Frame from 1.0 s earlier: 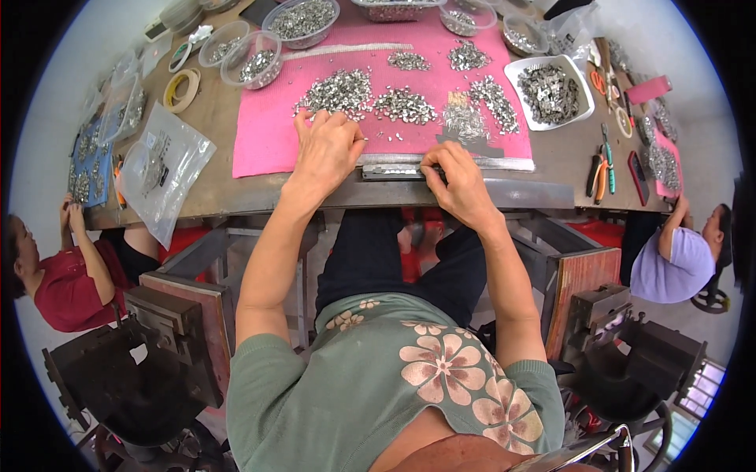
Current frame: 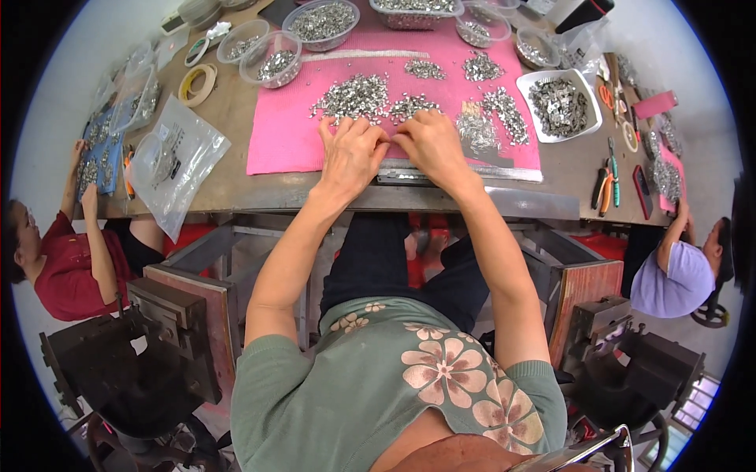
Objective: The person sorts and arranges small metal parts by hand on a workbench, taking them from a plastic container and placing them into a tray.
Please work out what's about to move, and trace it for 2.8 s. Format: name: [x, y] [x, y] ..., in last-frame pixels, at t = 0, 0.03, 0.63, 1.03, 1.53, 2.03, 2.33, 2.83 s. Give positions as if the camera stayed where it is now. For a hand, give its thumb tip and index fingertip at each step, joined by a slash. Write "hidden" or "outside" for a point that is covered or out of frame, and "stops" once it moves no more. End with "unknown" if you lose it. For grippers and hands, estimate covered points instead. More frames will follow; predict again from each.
small silver metal part: [390, 139] [390, 139] [408, 151] [421, 160] [437, 171] [433, 177] hidden hidden
left hand: [385, 143]/[383, 139] [385, 144]/[383, 140] [387, 148]/[386, 145] [395, 152]/[396, 148] [426, 174]/[426, 168] [418, 175]/[423, 167] [402, 142]/[413, 135] [400, 142]/[407, 140]
right hand: [400, 135]/[405, 133] [397, 135]/[404, 132] [440, 147]/[444, 144] [444, 148]/[450, 144] [443, 175]/[447, 170] [441, 180]/[443, 175] [465, 167]/[465, 159] [464, 164]/[464, 159]

